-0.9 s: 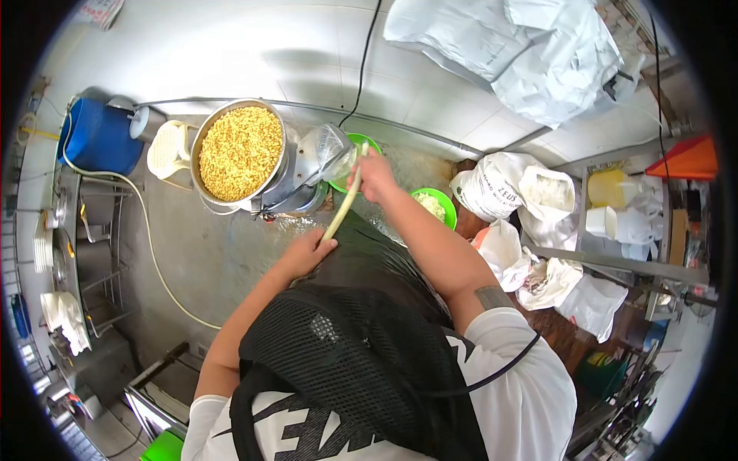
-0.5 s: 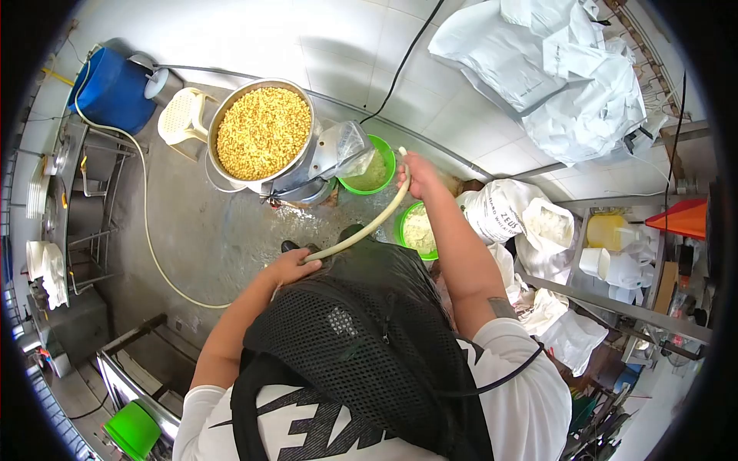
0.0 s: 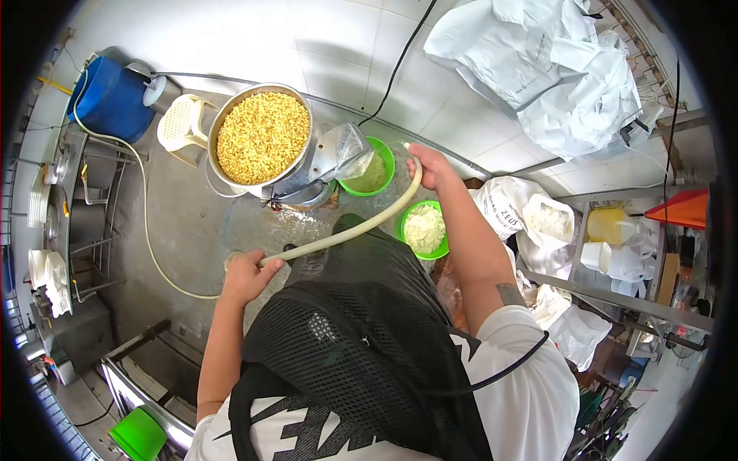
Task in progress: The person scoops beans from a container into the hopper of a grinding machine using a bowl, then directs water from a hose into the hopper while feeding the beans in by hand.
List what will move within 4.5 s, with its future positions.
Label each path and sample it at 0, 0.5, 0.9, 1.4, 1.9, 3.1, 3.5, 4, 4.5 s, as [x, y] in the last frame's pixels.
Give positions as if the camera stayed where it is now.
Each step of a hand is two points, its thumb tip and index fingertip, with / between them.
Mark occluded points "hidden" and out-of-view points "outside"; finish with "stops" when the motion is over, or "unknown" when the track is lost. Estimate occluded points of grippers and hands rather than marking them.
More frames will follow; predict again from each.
pale yellow water hose: [362, 228] [367, 248] [359, 257] [347, 258] [340, 259] [344, 266] stops
left hand: [282, 262]/[259, 271] [292, 276]/[275, 284] [267, 262]/[266, 284] [249, 253]/[244, 272] [243, 250]/[234, 268] [249, 259]/[239, 282] [248, 259]/[239, 278] [243, 256]/[235, 276] [242, 257]/[236, 274]
right hand: [410, 148]/[408, 148] [408, 167]/[405, 167] [404, 188]/[402, 190] [421, 197]/[423, 201] [419, 206]/[418, 209] [417, 224]/[416, 220] [422, 219]/[420, 220] [415, 224]/[413, 222] [422, 224]/[420, 222]

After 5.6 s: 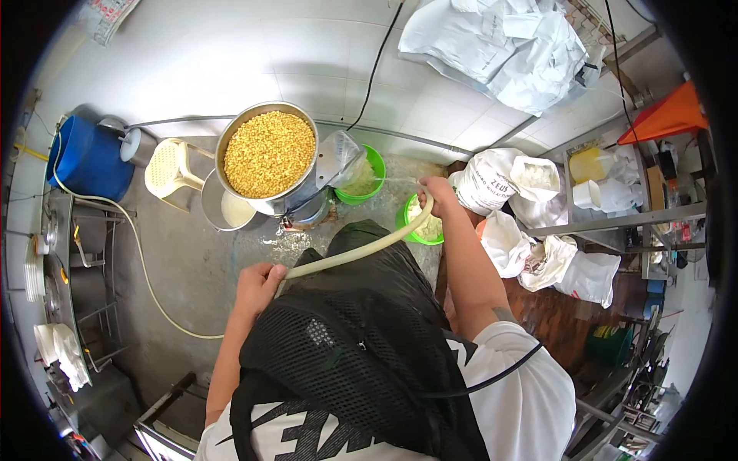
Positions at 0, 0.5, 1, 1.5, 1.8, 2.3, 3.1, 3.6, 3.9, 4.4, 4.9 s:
pale yellow water hose: [367, 250] [322, 219] [308, 199] [217, 218] [236, 228] [207, 226] [225, 223] [227, 223] [237, 224] [266, 208] [273, 211]
left hand: [280, 265]/[271, 281] [273, 259]/[268, 263] [290, 229]/[294, 207] [211, 247]/[211, 233] [226, 259]/[226, 247] [207, 263]/[208, 253] [220, 258]/[226, 269] [225, 244]/[231, 256] [234, 244]/[241, 256] [272, 209]/[277, 220] [278, 216]/[284, 226]
right hand: [420, 180]/[420, 182] [389, 144]/[388, 153] [349, 151]/[355, 139] [305, 176]/[307, 163] [274, 187]/[268, 173] [252, 140]/[254, 122] [257, 138]/[253, 135] [279, 155]/[281, 148] [329, 215]/[325, 215] [445, 274]/[441, 273] [476, 266]/[471, 267]

